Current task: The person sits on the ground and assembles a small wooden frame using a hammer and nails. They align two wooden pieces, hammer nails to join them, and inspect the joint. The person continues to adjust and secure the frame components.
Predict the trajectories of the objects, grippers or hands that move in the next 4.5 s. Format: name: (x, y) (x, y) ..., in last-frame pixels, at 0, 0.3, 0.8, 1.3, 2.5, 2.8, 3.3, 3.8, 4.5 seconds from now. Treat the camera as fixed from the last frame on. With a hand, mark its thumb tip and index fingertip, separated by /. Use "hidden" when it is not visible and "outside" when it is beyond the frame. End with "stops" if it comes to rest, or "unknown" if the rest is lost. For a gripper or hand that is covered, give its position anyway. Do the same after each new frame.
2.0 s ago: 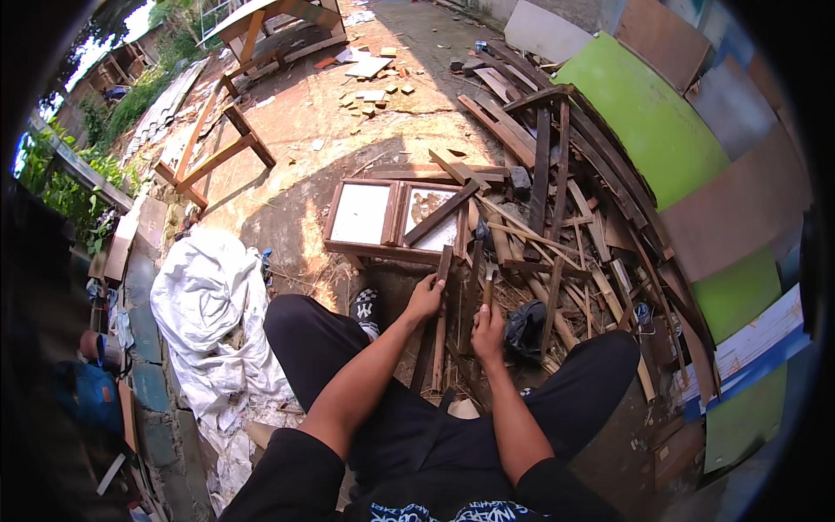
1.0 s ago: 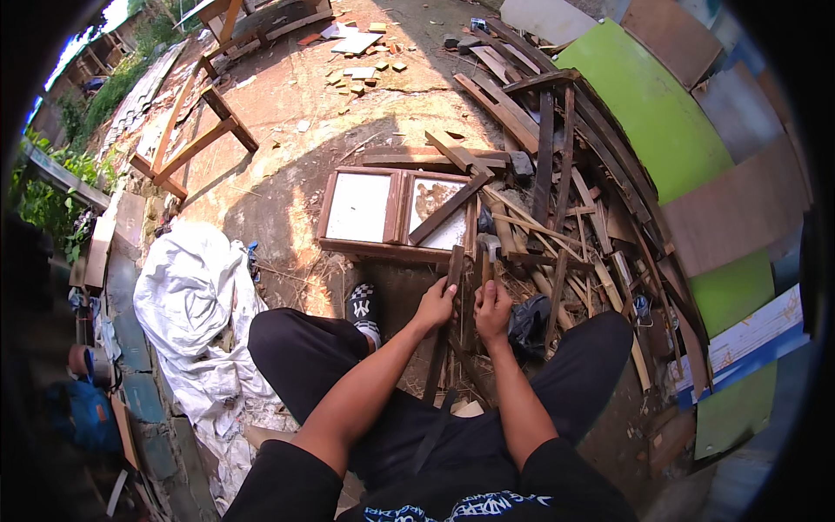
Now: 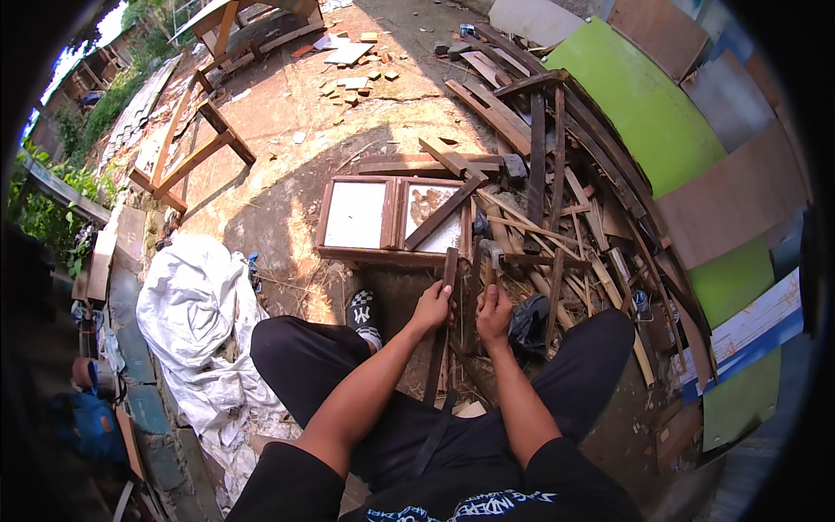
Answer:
dark wooden slat: (440, 330) (441, 330) (433, 327) (433, 328) (432, 326) (439, 324) (487, 305) (491, 304) (548, 326)
small hammer with thin wooden handle: (489, 275) (485, 276) (475, 280) (480, 274) (475, 274) (498, 282) (540, 314) (525, 319) hidden
left hand: (449, 286)/(453, 286) (449, 285)/(453, 287) (445, 284)/(449, 286) (443, 280)/(446, 294) (442, 279)/(448, 296) (442, 269)/(455, 290) (497, 235)/(516, 275) (503, 237)/(522, 284) (583, 285)/(570, 311)
right hand: (492, 285)/(482, 297) (485, 284)/(477, 295) (479, 284)/(472, 294) (483, 282)/(473, 289) (478, 282)/(469, 282) (499, 284)/(485, 286) (528, 317)/(532, 317) (509, 327)/(525, 318) (586, 352)/(598, 344)

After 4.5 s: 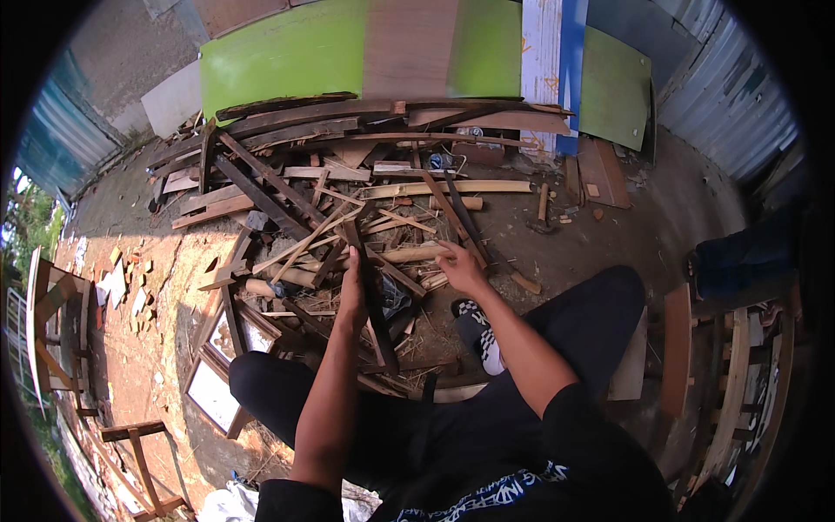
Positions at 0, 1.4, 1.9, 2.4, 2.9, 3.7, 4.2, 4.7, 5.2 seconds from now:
dark wooden slat: (370, 300) (432, 306) (368, 320) (256, 360) (290, 316) (343, 308) (358, 317) (374, 320) (386, 329)
large claw hammer with thick wooden handle: (543, 209) (543, 209) (536, 198) (394, 124) (284, 188) (376, 187) (371, 191) (391, 185) (377, 191)
left hand: (351, 247)/(372, 269) (426, 270)/(440, 291) (334, 287)/(361, 291) (208, 347)/(243, 330) (245, 283)/(297, 278) (306, 258)/(343, 274) (330, 262)/(361, 286) (348, 262)/(379, 290) (350, 271)/(382, 298)
right hand: (437, 260)/(441, 241) (528, 253)/(536, 240) (516, 195)/(526, 202) (434, 150)/(412, 138) (344, 203)/(307, 196) (360, 192)/(370, 223) (358, 183)/(368, 210) (381, 158)/(390, 185) (361, 168)/(372, 189)

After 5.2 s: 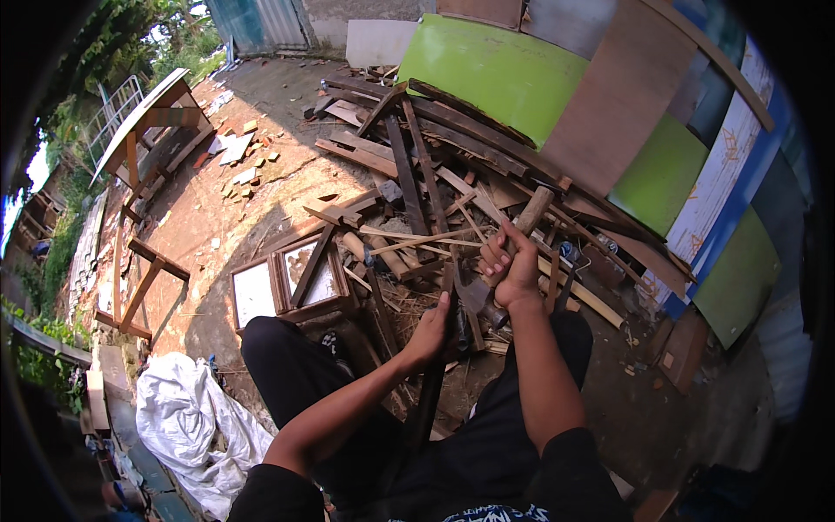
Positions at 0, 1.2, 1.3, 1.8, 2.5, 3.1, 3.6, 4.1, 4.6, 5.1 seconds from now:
dark wooden slat: (436, 355) (439, 344) (441, 349) (456, 348) (463, 347) (420, 341) (412, 340) (438, 338) (440, 320) (400, 318)
large claw hammer with thick wooden handle: (511, 248) (520, 231) (521, 235) (509, 244) (507, 250) (491, 253) (478, 259) (492, 258) (512, 258) (469, 257)
left hand: (443, 291)/(451, 329) (439, 282)/(453, 319) (443, 285)/(454, 322) (433, 278)/(462, 313) (435, 279)/(469, 306) (418, 282)/(428, 318) (405, 281)/(421, 319) (411, 278)/(442, 303) (422, 266)/(452, 291) (408, 268)/(413, 285)
right hand: (508, 218)/(506, 241) (499, 214)/(504, 239) (501, 215)/(505, 240) (493, 224)/(493, 247) (488, 230)/(489, 251) (502, 206)/(504, 225) (543, 202)/(512, 235) (576, 230)/(522, 244) (595, 241)/(550, 250) (533, 232)/(508, 241)

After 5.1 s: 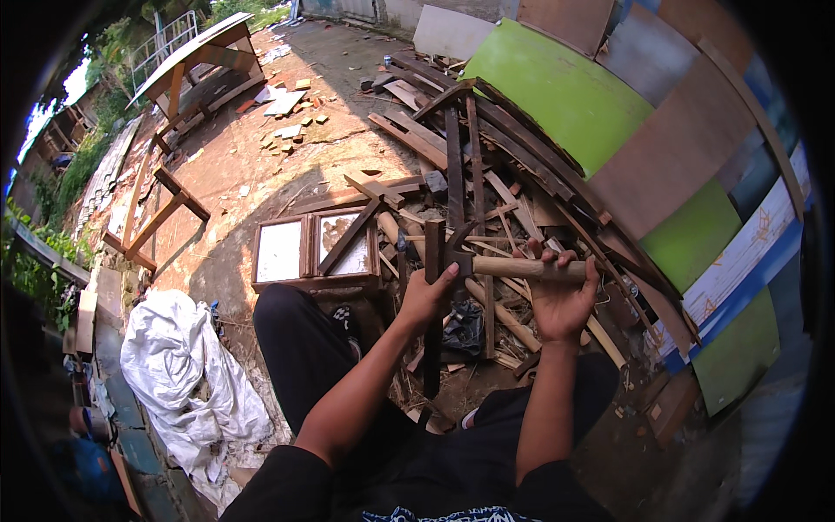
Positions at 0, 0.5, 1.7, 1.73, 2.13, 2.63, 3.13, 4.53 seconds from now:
dark wooden slat: (433, 311) (409, 304) (417, 309) (416, 309) (421, 309) (426, 312) (424, 315) (427, 296)
large claw hammer with thick wooden handle: (517, 268) (493, 321) (515, 374) (513, 379) (505, 370) (513, 367) (513, 368) (503, 358)
left hand: (455, 263)/(453, 281) (442, 282)/(434, 293) (441, 285)/(454, 287) (442, 284)/(456, 287) (438, 278)/(459, 292) (448, 285)/(472, 288) (449, 290)/(466, 297) (429, 252)/(437, 285)
right hand: (586, 259)/(564, 263) (493, 344)/(487, 313) (503, 378)/(499, 350) (501, 381)/(496, 356) (491, 356)/(490, 368) (494, 346)/(484, 352) (495, 351)/(488, 355) (484, 362)/(480, 352)

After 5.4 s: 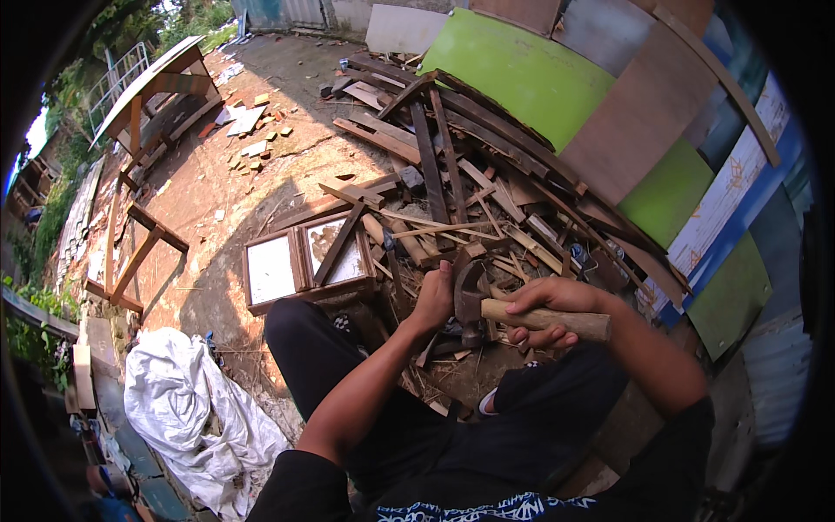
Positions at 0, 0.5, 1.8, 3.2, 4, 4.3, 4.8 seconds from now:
dark wooden slat: (441, 307) (440, 313) (444, 304) (440, 312) (436, 321) (446, 341) (440, 307)
large claw hammer with thick wooden handle: (528, 316) (536, 323) (516, 331) (514, 340) (503, 352) (510, 319) (528, 319)
left hand: (443, 258)/(462, 285) (448, 265)/(455, 296) (457, 262)/(452, 293) (468, 308)/(438, 317) (464, 318)/(438, 320) (434, 300)/(454, 338) (442, 283)/(442, 319)
right hand: (512, 308)/(506, 319) (518, 311)/(517, 325) (506, 337)/(480, 316) (507, 338)/(518, 352) (497, 348)/(504, 367) (510, 315)/(502, 350) (520, 314)/(523, 334)

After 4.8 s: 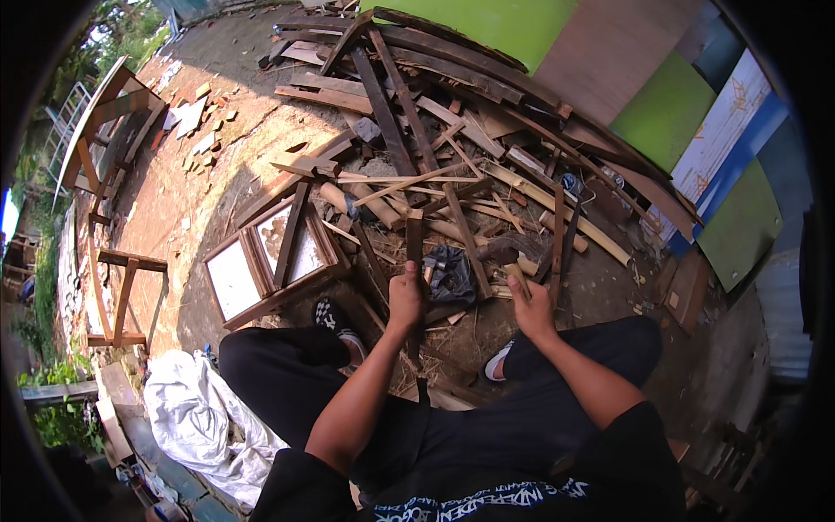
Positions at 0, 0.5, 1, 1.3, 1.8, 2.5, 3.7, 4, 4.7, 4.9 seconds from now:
dark wooden slat: (414, 284) (425, 261) (430, 261) (432, 260) (420, 292) (421, 302) (427, 304) (428, 302) (421, 303) (421, 304)
large claw hammer with thick wooden handle: (519, 281) (494, 281) (494, 285) (507, 279) (517, 277) (498, 275) (495, 312) (496, 312) (495, 298) (491, 292)
left hand: (410, 258)/(420, 296) (453, 258)/(449, 253) (456, 259)/(453, 262) (460, 253)/(451, 264) (440, 283)/(435, 282) (428, 263)/(435, 277) (445, 288)/(435, 304) (444, 289)/(437, 304) (430, 282)/(426, 304) (432, 274)/(433, 300)
right hand: (509, 277)/(516, 297) (485, 285)/(503, 286) (482, 291)/(502, 285) (495, 280)/(512, 287) (507, 275)/(516, 290) (489, 276)/(503, 297) (488, 313)/(517, 332) (489, 313)/(518, 331) (491, 296)/(511, 320) (488, 292)/(505, 315)

